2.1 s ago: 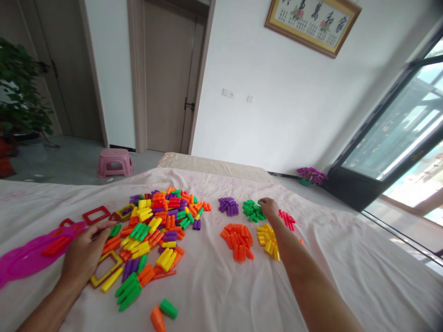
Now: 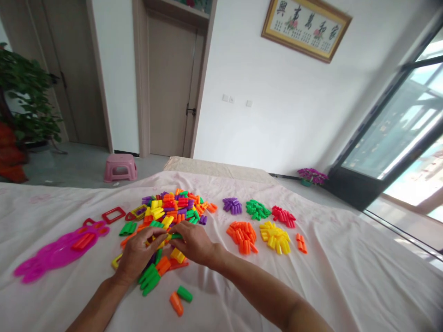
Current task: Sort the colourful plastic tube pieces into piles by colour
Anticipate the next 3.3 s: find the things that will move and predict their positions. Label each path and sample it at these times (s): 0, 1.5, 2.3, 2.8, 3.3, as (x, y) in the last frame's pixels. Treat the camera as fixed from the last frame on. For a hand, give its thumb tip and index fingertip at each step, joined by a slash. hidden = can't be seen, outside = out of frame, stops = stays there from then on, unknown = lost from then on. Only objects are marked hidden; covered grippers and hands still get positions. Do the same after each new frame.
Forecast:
right hand: (172, 243)/(169, 236) (240, 218)/(235, 215) (262, 216)/(257, 211) (286, 230)/(279, 226) (283, 229)/(276, 224)

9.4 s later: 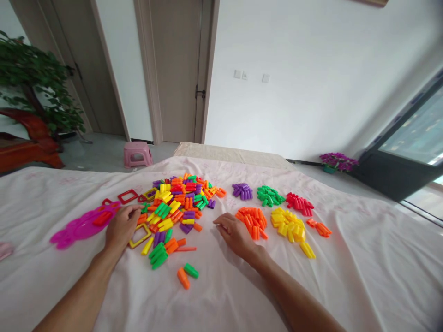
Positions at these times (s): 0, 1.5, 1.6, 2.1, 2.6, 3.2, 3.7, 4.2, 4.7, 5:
orange tube piece: (198, 227) (260, 195) (262, 196) (243, 212) hidden hidden hidden hidden hidden hidden
yellow tube piece: (188, 221) (188, 221) (188, 221) (188, 221) (188, 221) (194, 230) (267, 201) hidden hidden hidden
right hand: (219, 225)/(213, 224) (262, 192)/(260, 191) (265, 193)/(262, 191) (249, 214)/(246, 213) (239, 214)/(234, 213) (196, 233)/(192, 231) (271, 206)/(265, 201) (292, 212)/(286, 208) (199, 229)/(189, 216) (198, 228)/(193, 222)

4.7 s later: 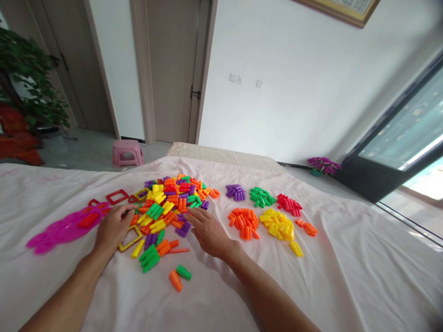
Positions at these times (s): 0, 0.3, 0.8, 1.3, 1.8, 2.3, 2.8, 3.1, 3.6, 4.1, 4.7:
purple tube piece: (186, 227) (186, 227) (191, 223) (227, 197) hidden hidden hidden hidden hidden hidden hidden
joined purple tube pieces: hidden hidden (185, 230) (185, 230) (185, 230) (185, 228) (182, 226) (205, 207) (241, 193) (240, 197) hidden
joined orange tube pieces: hidden hidden (177, 227) (177, 227) (177, 227) (177, 227) (169, 227) (167, 232) (167, 232) (167, 232) (161, 239)
left hand: (133, 210)/(136, 207) (133, 210)/(136, 208) (133, 210)/(136, 208) (133, 210)/(137, 208) (133, 210)/(137, 208) (156, 217)/(159, 215) (169, 225)/(171, 222) (165, 221)/(167, 215) (141, 207)/(145, 205) stops
right hand: (193, 230)/(182, 217) (192, 229)/(186, 223) (191, 227)/(187, 218) (229, 197)/(226, 194) (225, 198)/(221, 196) (182, 238)/(184, 223) (178, 232)/(173, 223) (203, 208)/(202, 208) (245, 197)/(243, 195) (245, 198)/(243, 193) (170, 248)/(160, 236)

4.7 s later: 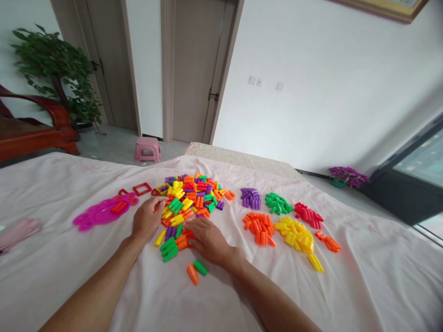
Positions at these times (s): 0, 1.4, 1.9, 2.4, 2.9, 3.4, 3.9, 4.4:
joined orange tube pieces: (188, 232) (254, 202) (328, 238) hidden hidden hidden hidden hidden
orange tube piece: hidden (199, 239) (199, 239) (199, 239) (199, 234) (224, 217) (251, 220) hidden
right hand: (189, 243)/(181, 230) (251, 201)/(249, 197) (329, 234)/(323, 229) (306, 220)/(301, 215) (201, 239)/(198, 236) (228, 222)/(221, 215) (256, 225)/(254, 224) (182, 251)/(180, 239)

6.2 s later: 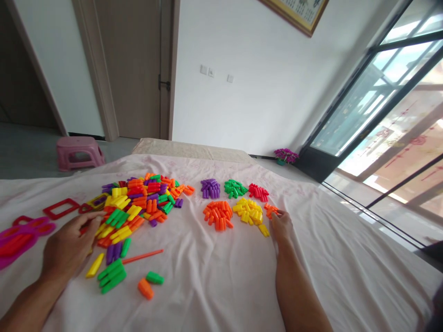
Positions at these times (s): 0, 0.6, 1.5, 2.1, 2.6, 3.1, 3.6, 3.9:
green tube piece: (154, 279) (154, 279) (190, 214) (238, 180) hidden hidden hidden hidden
joined green tube pieces: (111, 276) (111, 276) (111, 276) (111, 276) (111, 276) (111, 276) (128, 263) (193, 198)
right hand: (272, 213)/(276, 212) (216, 209)/(214, 205) (190, 215)/(185, 213) (238, 179)/(238, 179) (228, 179)/(226, 178) (118, 273)/(109, 268) (124, 268)/(120, 262) (191, 196)/(191, 194)

